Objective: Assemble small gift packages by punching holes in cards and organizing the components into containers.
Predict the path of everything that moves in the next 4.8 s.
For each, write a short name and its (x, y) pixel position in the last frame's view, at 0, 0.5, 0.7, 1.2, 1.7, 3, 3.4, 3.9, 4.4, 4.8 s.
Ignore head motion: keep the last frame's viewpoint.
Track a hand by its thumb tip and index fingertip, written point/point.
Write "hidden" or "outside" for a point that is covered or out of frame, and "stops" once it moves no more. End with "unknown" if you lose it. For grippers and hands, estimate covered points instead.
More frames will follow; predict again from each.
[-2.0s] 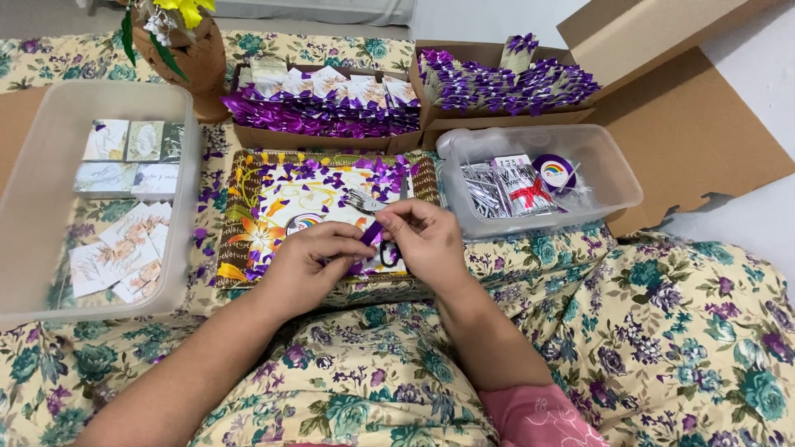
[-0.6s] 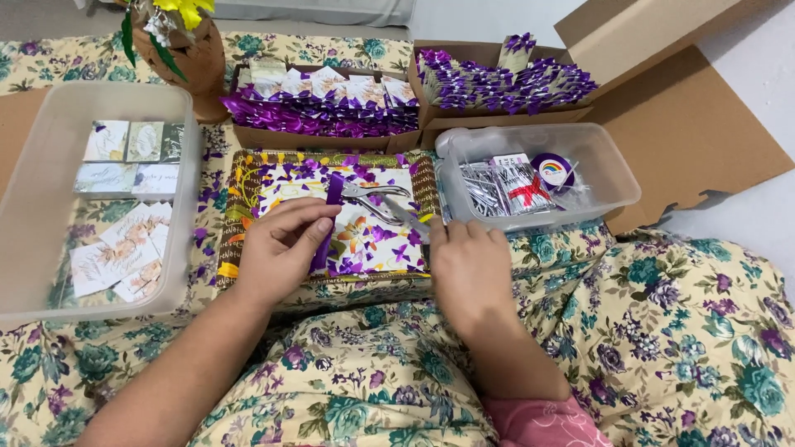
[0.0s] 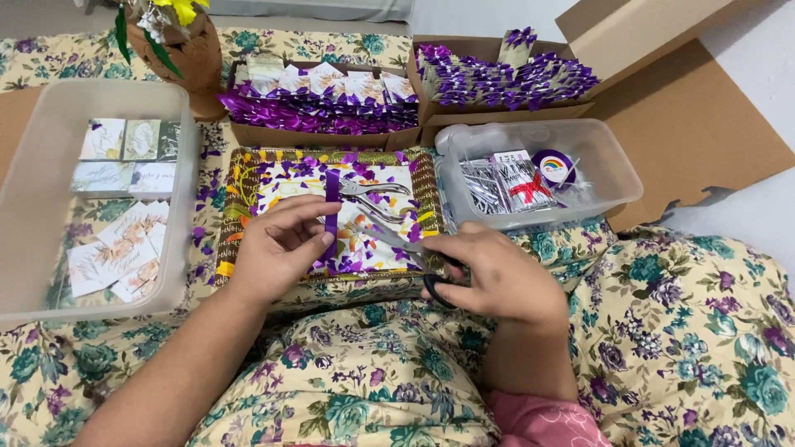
purple ribbon piece: (332, 214) (344, 218) (347, 220) (351, 222) (351, 224) (362, 226) (348, 243) (352, 261) (344, 237) (352, 249)
black-handled scissors: (411, 250) (391, 261) (385, 261) (383, 263) (380, 263) (414, 218) (391, 226) (383, 236) (422, 209) (401, 222)
left hand: (326, 238)/(331, 207) (333, 253)/(342, 221) (337, 258)/(346, 225) (339, 262)/(350, 224) (337, 264)/(351, 226) (354, 266)/(366, 227) (341, 229)/(327, 191) (351, 257)/(346, 200) (345, 241)/(337, 194) (353, 251)/(357, 217)
right hand: (436, 286)/(422, 247) (410, 295)/(391, 252) (404, 293)/(385, 253) (403, 294)/(381, 254) (403, 295)/(380, 254) (362, 243)/(386, 226) (354, 264)/(368, 238) (362, 272)/(370, 246) (374, 251)/(389, 219) (365, 255)/(379, 234)

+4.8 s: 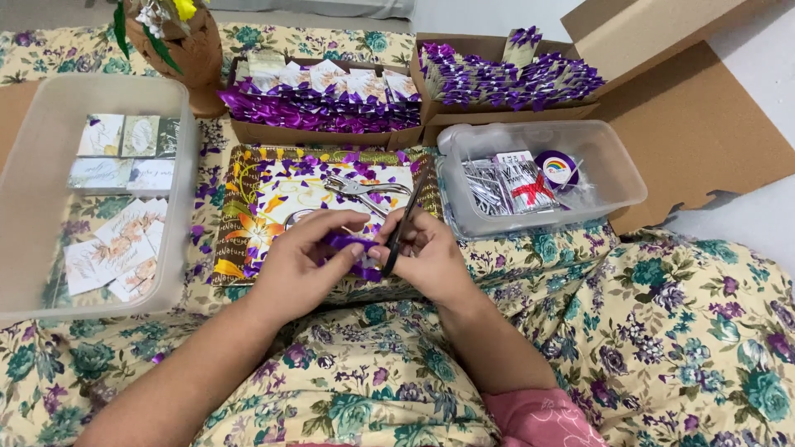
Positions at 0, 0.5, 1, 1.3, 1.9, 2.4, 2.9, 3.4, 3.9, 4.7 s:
purple ribbon piece: (355, 246) (368, 251) (368, 248) (368, 249) (350, 242) (351, 246) (350, 247) (350, 246) (351, 247) (347, 227)
black-handled scissors: (405, 220) (404, 224) (417, 233) (396, 239) (378, 244) (378, 249) (379, 248) (377, 246) (377, 246) (387, 225)
left hand: (357, 249)/(361, 214) (358, 256)/(367, 247) (355, 249)/(356, 244) (359, 251)/(362, 242) (341, 243)/(349, 235) (343, 245)/(350, 236) (345, 240)/(350, 237) (340, 245)/(345, 239) (341, 247)/(348, 240) (334, 234)/(349, 211)
right hand: (369, 253)/(382, 232) (373, 257)/(383, 232) (368, 247)/(388, 227) (369, 246)/(377, 235) (382, 295)/(386, 250) (389, 293)/(389, 247) (385, 293)/(388, 245) (393, 280)/(391, 242) (386, 278)/(384, 241) (414, 265)/(408, 224)

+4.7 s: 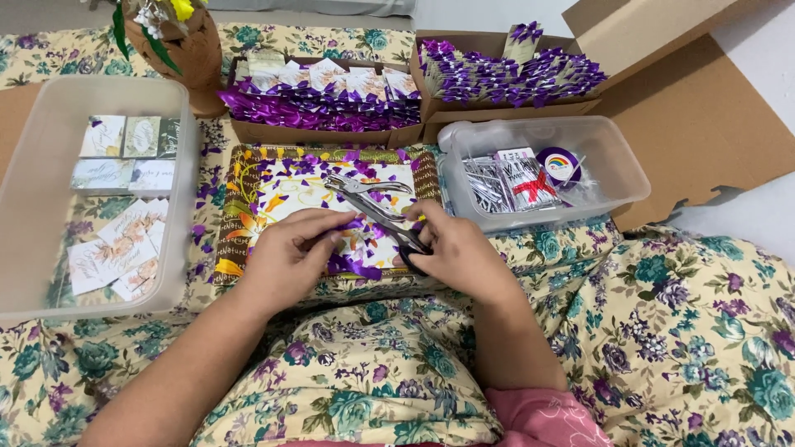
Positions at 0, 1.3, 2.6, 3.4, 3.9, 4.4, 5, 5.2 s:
purple ribbon piece: (348, 226) (381, 249) (369, 292) (375, 275) (377, 285) (369, 255) (368, 238) (361, 236)
black-handled scissors: (388, 223) (364, 233) stops
left hand: (334, 233)/(349, 210) (357, 262)/(364, 266) (346, 292)/(349, 290) (356, 267)/(369, 267) (361, 292)/(362, 294) (359, 260)/(356, 247) (372, 257)/(361, 241) (363, 253)/(355, 234)
right hand: (415, 264)/(408, 222) (399, 229)/(396, 214) (384, 291)/(380, 292) (392, 269)/(388, 274) (395, 279)/(385, 280) (375, 259)/(377, 245) (379, 241)/(382, 229) (369, 255)/(375, 225)

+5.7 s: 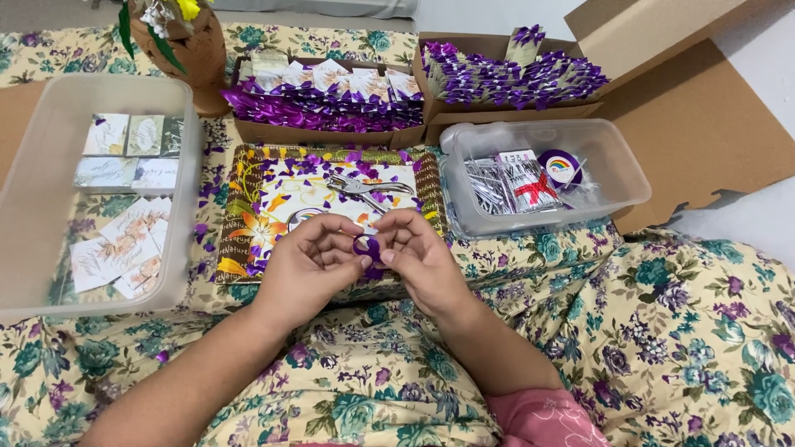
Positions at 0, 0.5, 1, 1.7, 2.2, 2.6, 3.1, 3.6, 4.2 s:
purple ribbon piece: (368, 248) (367, 258) (371, 260) (370, 259) (355, 244) (361, 246) (363, 245) (366, 240) (360, 231)
silver twist tie: hidden hidden hidden hidden hidden hidden hidden (390, 224) (365, 238)
left hand: (365, 264)/(357, 233) (365, 266)/(362, 237) (366, 268)/(362, 247) (359, 269)/(356, 251) (349, 250)/(345, 234) (354, 254)/(351, 238) (353, 256)/(352, 238) (359, 251)/(355, 236) (353, 240)/(346, 228)
right hand: (380, 250)/(380, 221) (374, 254)/(370, 244) (371, 266)/(370, 248) (384, 256)/(381, 228) (508, 166)/(509, 155) (483, 198)/(496, 189) (505, 180)/(505, 177) (403, 230)/(395, 216) (368, 242)/(368, 227)

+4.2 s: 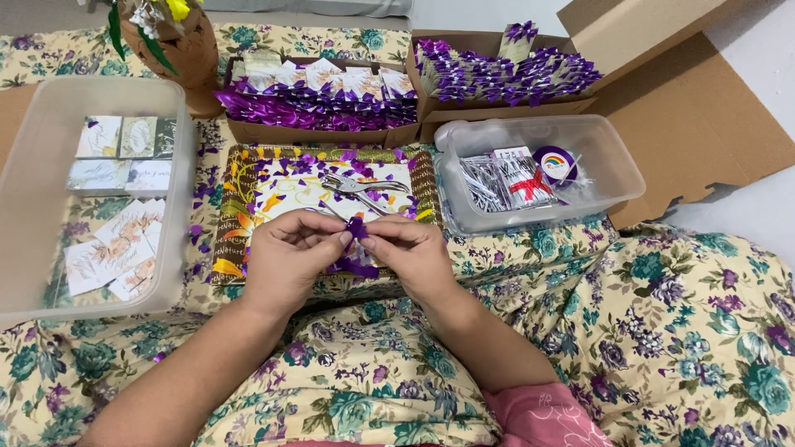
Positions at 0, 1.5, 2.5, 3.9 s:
right hand: (364, 241)/(363, 226) (354, 247)/(365, 224) (370, 233)/(358, 218) (375, 244)/(381, 210)

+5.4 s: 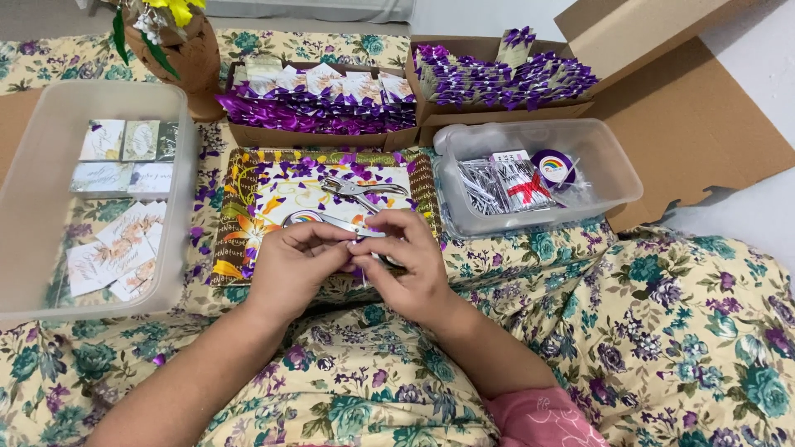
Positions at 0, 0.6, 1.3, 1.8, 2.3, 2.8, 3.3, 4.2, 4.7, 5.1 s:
purple ribbon piece: (356, 243) (356, 242) (355, 250) (358, 256) (354, 240) (351, 238) (351, 236) (342, 236) (349, 232) (354, 242)
silver twist tie: (363, 269) (357, 260) (355, 253) (359, 259) (351, 253) (349, 253) (349, 256) (340, 259) (348, 252) (353, 254)
left hand: (352, 249)/(352, 237) (343, 246)/(346, 233) (346, 251)/(353, 243) (345, 257)/(353, 244) (349, 250)/(342, 230) (349, 243)/(342, 223) (343, 240)/(339, 227) (341, 242)/(331, 228) (327, 229)/(338, 214) (346, 246)/(347, 233)
right hand: (359, 255)/(356, 249) (360, 258)/(366, 231) (362, 248)/(367, 233) (357, 255)/(364, 236) (352, 261)/(357, 243) (348, 268)/(348, 261) (352, 274)/(350, 268) (343, 277)/(341, 270) (352, 272)/(351, 266) (355, 264)/(358, 235)

